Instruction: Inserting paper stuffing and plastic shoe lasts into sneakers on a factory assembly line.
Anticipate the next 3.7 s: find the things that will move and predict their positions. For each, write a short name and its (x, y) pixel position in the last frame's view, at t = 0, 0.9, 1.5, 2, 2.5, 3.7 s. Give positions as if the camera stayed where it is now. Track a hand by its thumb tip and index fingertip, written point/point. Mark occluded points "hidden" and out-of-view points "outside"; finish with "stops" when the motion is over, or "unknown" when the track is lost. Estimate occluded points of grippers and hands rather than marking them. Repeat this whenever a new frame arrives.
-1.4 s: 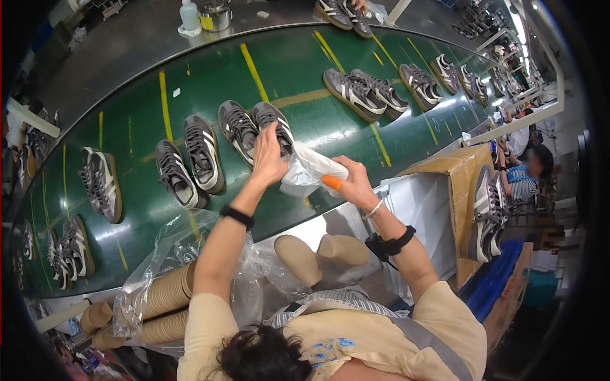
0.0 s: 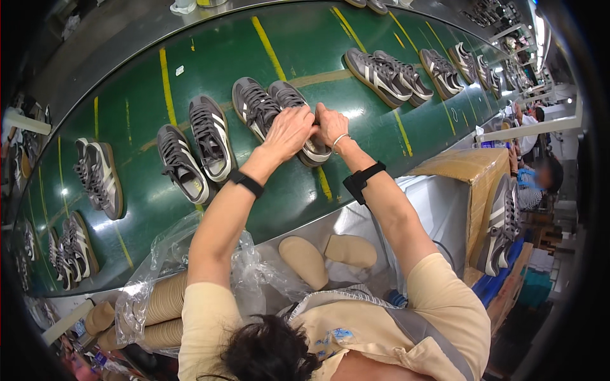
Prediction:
brown molded cardboard shoe insert: hidden (184, 289) (251, 320) (364, 283) (308, 298) (207, 237)
white tissue paper sheet: (440, 214) (440, 214) (440, 214) (406, 211) (378, 288) (205, 228)
left hand: (314, 131)/(308, 123) (198, 304)/(180, 279) (245, 319)/(241, 311) (359, 289)/(364, 271) (356, 274)/(368, 241) (211, 239)/(197, 215)
right hand: (316, 126)/(321, 115) (192, 297)/(190, 288) (325, 290)/(329, 287) (424, 221)/(425, 214) (368, 283)/(399, 233) (219, 264)/(226, 226)

